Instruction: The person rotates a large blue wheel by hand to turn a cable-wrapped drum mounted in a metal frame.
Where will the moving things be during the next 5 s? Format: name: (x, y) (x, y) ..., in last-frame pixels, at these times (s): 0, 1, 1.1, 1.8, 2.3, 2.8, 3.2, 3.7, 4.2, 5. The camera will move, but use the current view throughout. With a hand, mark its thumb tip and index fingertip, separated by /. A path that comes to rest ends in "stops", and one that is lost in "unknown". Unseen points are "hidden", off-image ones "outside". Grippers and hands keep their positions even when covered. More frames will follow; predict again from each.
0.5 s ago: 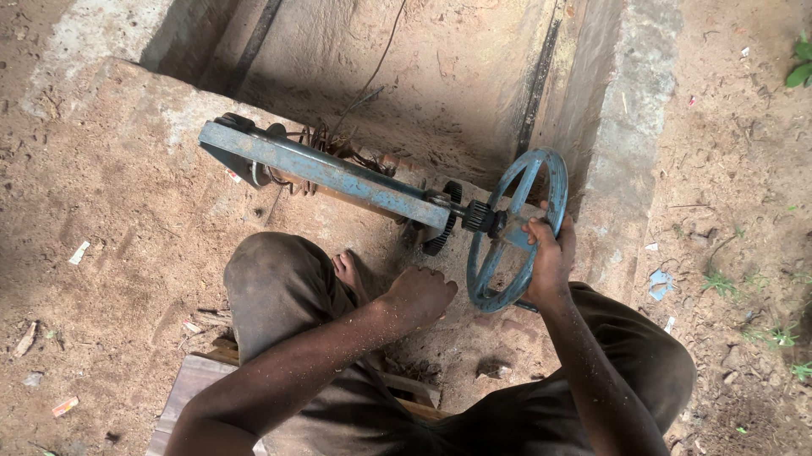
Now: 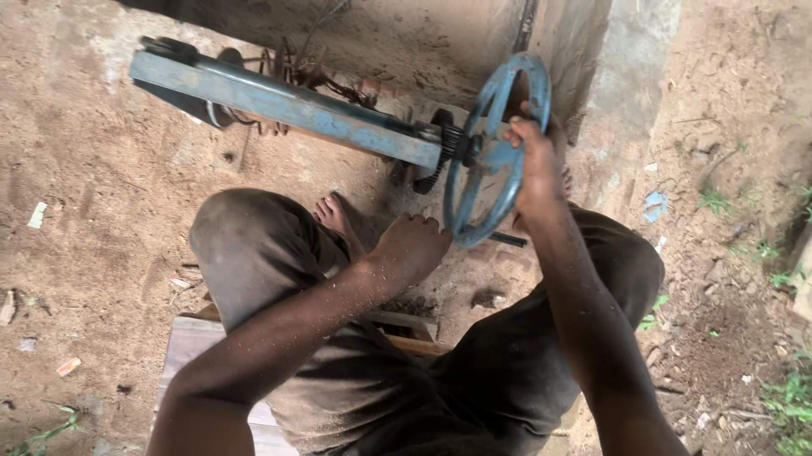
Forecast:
left hand: (425, 260)/(436, 237) (456, 248)/(467, 227) (449, 248)/(464, 228) (454, 245)/(453, 238) (441, 252)/(448, 236) (443, 245)/(445, 237) (438, 248)/(441, 237) (374, 208)/(369, 190) (431, 233)/(425, 213) (434, 219)/(433, 208)
right hand: (513, 121)/(519, 106) (535, 195)/(533, 179) (535, 141)/(541, 120) (475, 236)/(506, 203) (517, 165)/(538, 147) (542, 205)/(530, 205) (515, 164)/(514, 160) (522, 159)/(513, 169) (474, 222)/(471, 215) (504, 185)/(498, 180)

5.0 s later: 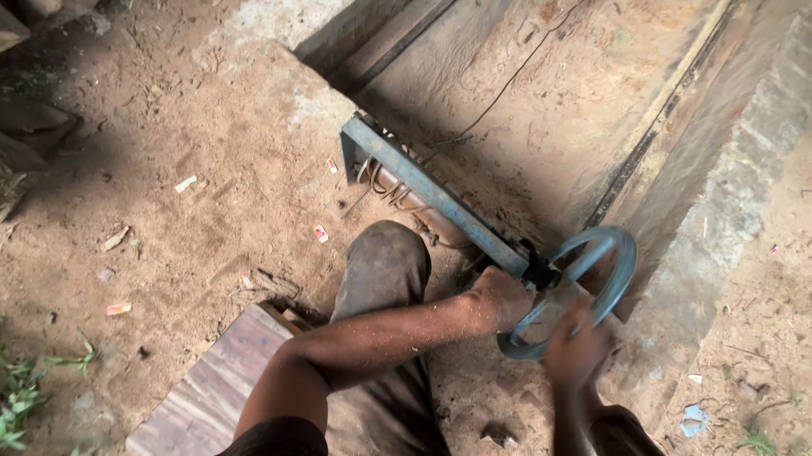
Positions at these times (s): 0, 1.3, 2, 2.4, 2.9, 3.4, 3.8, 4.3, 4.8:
left hand: (506, 319)/(507, 311) (507, 316)/(518, 299) (496, 321)/(505, 301) (497, 310)/(509, 295) (503, 312)/(508, 292) (503, 299)/(512, 289) (498, 300)/(503, 287) (495, 296)/(501, 277) (498, 298)/(505, 281)
right hand: (568, 319)/(563, 314) (534, 362)/(527, 361) (554, 312)/(567, 308) (522, 347)/(521, 341) (574, 292)/(568, 284) (610, 318)/(602, 314) (582, 280)/(570, 277) (568, 306)/(570, 301) (556, 302)/(549, 292)

